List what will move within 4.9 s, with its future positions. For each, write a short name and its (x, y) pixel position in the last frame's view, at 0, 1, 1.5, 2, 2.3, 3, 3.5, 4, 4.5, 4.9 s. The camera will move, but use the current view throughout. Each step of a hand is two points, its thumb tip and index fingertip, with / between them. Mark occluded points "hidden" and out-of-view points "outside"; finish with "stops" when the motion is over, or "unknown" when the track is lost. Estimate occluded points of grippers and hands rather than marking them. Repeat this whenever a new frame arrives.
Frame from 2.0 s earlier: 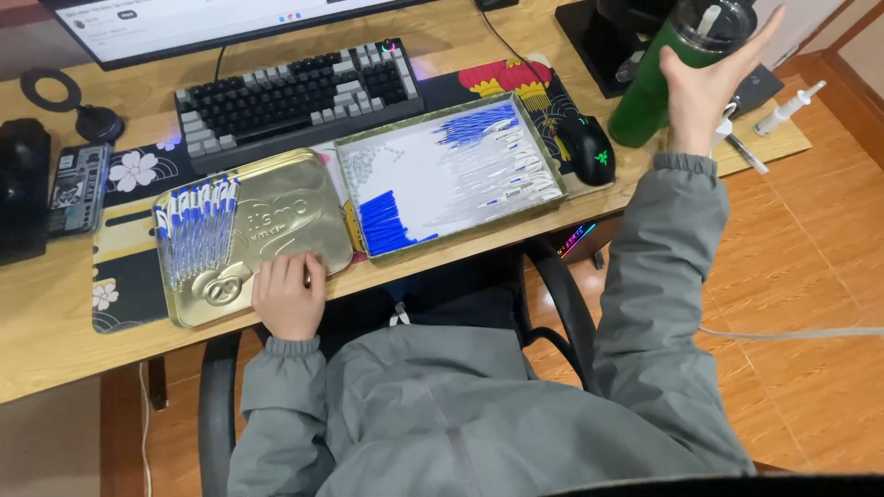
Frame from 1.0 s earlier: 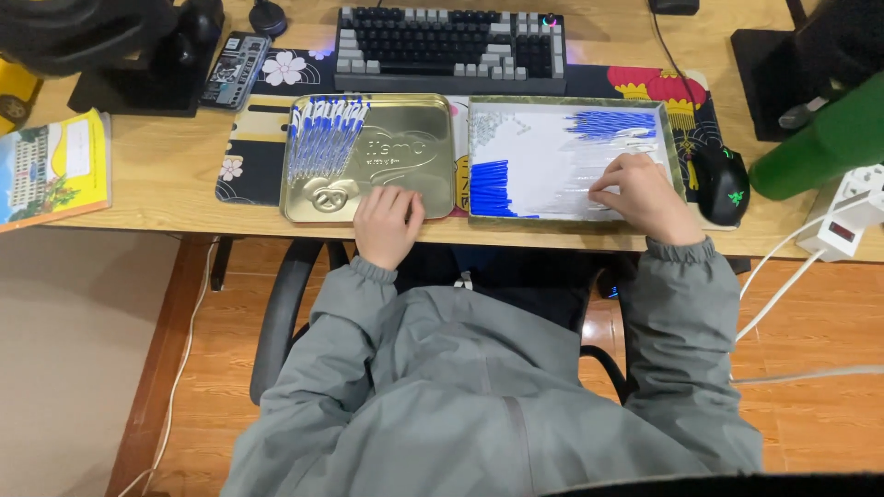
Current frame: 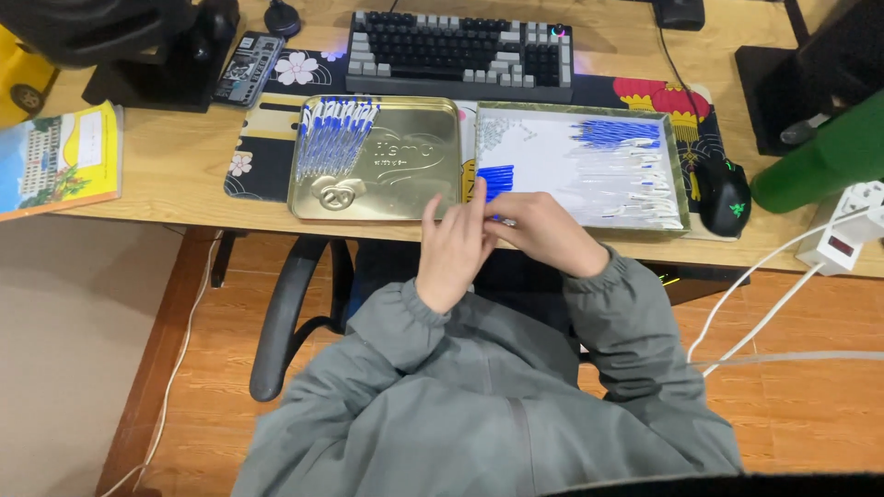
clear pen barrel with white clip: (572, 194) (469, 201) (483, 229) (480, 230) (472, 232) (478, 225) (477, 221) (477, 231) (462, 242) (462, 241)
thin blue ink refill: hidden hidden hidden hidden hidden hidden (600, 105) (588, 189) (530, 222) (527, 225)
left hand: (489, 222)/(483, 182) (463, 213)/(466, 195) (488, 237)/(486, 226) (487, 235)/(483, 228) (484, 235)/(483, 226) (486, 229)/(484, 223) (480, 228)/(479, 219) (483, 233)/(492, 219) (490, 244)/(479, 241) (489, 241)/(477, 238)
right hand: (483, 228)/(476, 220) (533, 135)/(534, 131) (520, 218)/(522, 209) (505, 220)/(511, 211) (497, 223)/(503, 215) (614, 126)/(609, 131) (618, 113)/(622, 115) (586, 194)/(576, 176) (518, 230)/(506, 227) (509, 230)/(499, 230)

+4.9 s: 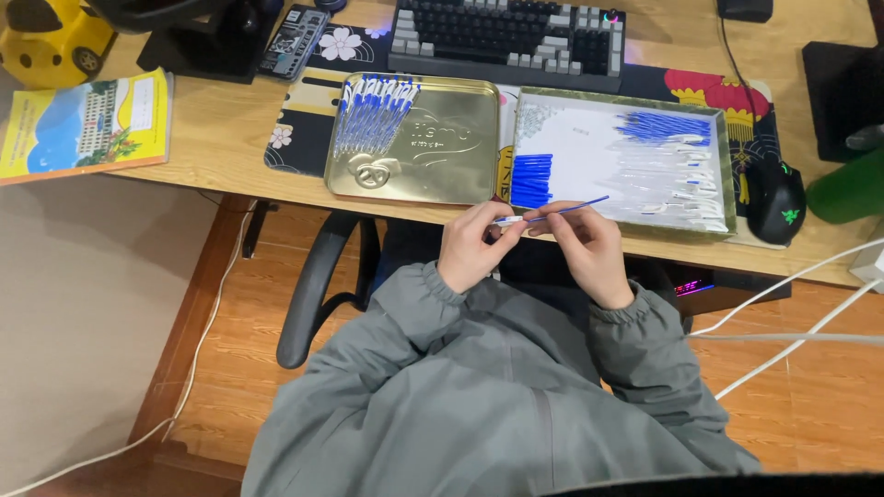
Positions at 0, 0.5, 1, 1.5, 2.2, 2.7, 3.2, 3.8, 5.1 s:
thin blue ink refill: (566, 210) (533, 213) hidden hidden hidden hidden hidden hidden hidden
blue pen plunger: hidden hidden hidden (528, 218) (548, 222) (542, 220) (542, 219) (533, 222) hidden
black computer mouse: (775, 200) (775, 200) (775, 200) (775, 200) (775, 200) (775, 200) (775, 200) (775, 200) (758, 183)
left hand: (525, 224)/(512, 220) (523, 220)/(511, 218) (517, 214)/(503, 211) (528, 224)/(515, 220) (528, 228)/(517, 224) (525, 226)/(514, 218) (524, 228)/(519, 218) (524, 229)/(521, 218) (530, 213)/(504, 202)
right hand: (547, 214)/(537, 213) (530, 225)/(523, 197) (544, 190)/(543, 184) (535, 233)/(525, 220) (534, 228)/(533, 222) (532, 218)/(526, 235) (532, 221)/(521, 219) (531, 226)/(524, 213) (747, 192)/(770, 163)

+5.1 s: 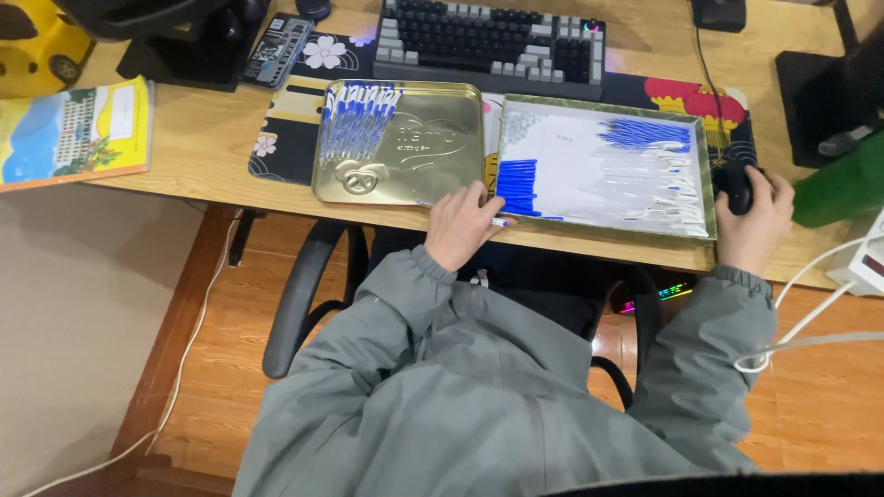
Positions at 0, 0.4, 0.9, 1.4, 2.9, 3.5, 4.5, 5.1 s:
clear pen barrel with white clip: (493, 221) (477, 228) (474, 224) (470, 201) hidden (390, 123) stops
left hand: (515, 220)/(489, 209) (495, 211)/(479, 211) (503, 218)/(479, 212) (481, 207)/(475, 189) (440, 141)/(416, 113) (516, 179)/(515, 148) (547, 193)/(542, 187) (549, 187)/(552, 190)

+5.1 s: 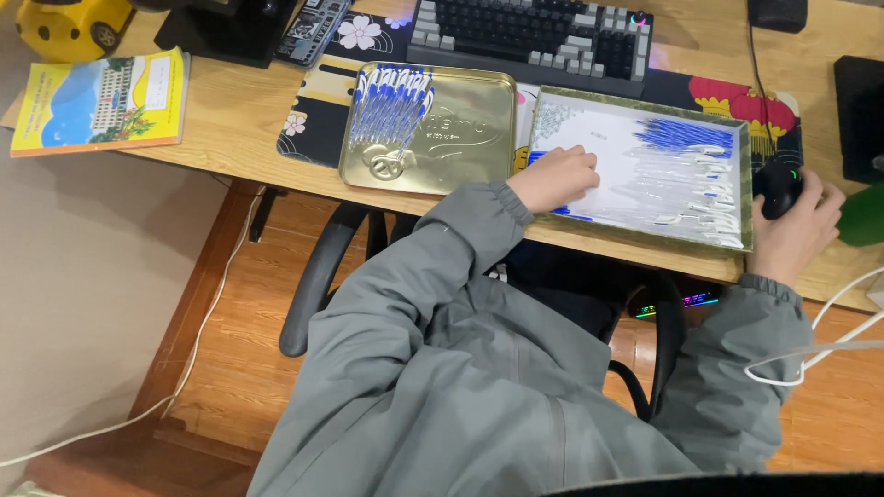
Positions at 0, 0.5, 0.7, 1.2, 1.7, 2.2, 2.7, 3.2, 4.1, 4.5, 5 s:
black computer mouse: (776, 188) (773, 191) (773, 192) (776, 190) (774, 191) (780, 198) (788, 208) stops
clear pen barrel with white clip: hidden hidden hidden hidden hidden hidden hidden hidden (466, 174) (514, 189) (527, 229)
left hand: (578, 186)/(581, 190) (565, 172)/(558, 183) (560, 168)/(560, 180) (549, 159)/(556, 176) (568, 175)/(566, 170) (526, 196)/(546, 184) (515, 199)/(529, 187) (515, 199)/(529, 189) (480, 167)/(499, 164) (512, 193)/(524, 179) (537, 230)/(553, 210)
right hand: (765, 201)/(801, 173) (764, 201)/(791, 175) (764, 201)/(787, 177) (764, 198)/(785, 177) (767, 196)/(783, 177) (750, 168)/(743, 163) (660, 169)/(665, 167) (672, 167)/(673, 162) (560, 168)/(547, 149) (594, 144)/(589, 141) (556, 216)/(553, 206)

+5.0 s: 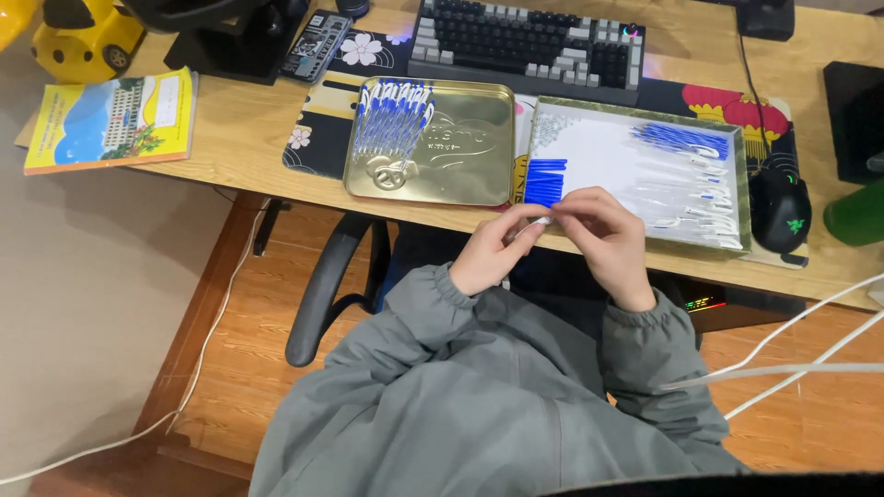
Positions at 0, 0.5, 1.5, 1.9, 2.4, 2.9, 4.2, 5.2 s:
clear pen barrel with white clip: (529, 229) (528, 229) (515, 205) (517, 206) (514, 215) (523, 227) stops
thin blue ink refill: hidden hidden hidden hidden (630, 183) (629, 203) hidden hidden
left hand: (538, 230)/(554, 210) (541, 228)/(551, 212) (521, 208)/(528, 191) (523, 212)/(530, 195) (530, 217)/(528, 210) (534, 229)/(536, 217) (535, 229)/(542, 210) (534, 229)/(541, 210)
right hand: (557, 215)/(554, 206) (553, 217)/(550, 206) (681, 139)/(683, 143) (682, 140)/(684, 139) (634, 188)/(619, 185) (616, 206)/(608, 199) (554, 188)/(554, 184) (554, 223)/(555, 215)

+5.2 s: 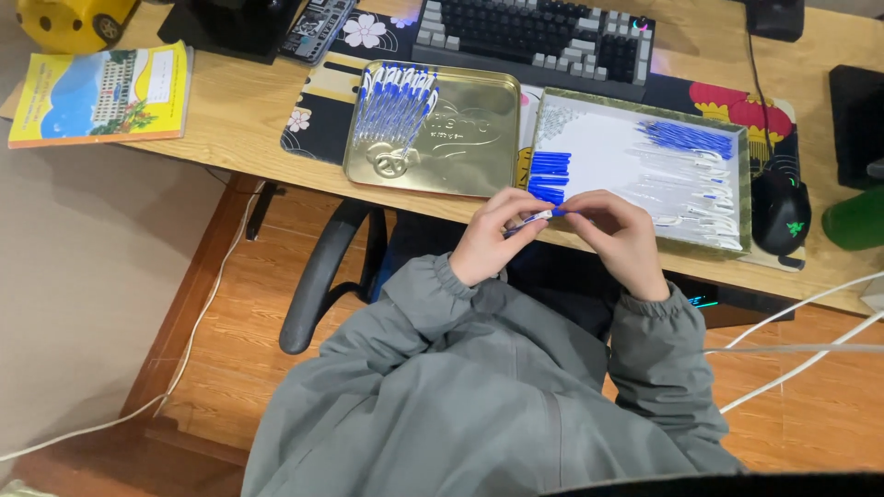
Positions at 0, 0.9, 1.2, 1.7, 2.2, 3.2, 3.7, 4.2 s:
blue pen plunger: (558, 213) (575, 211) (581, 202) (579, 210) (571, 218) (565, 213) (557, 206) (552, 205)
right hand: (564, 217)/(566, 208) (563, 214)/(565, 200) (574, 203)/(572, 194) (567, 213)/(571, 205) (556, 224)/(560, 209) (565, 213)/(562, 208) (574, 210)/(573, 182) (567, 225)/(555, 202)

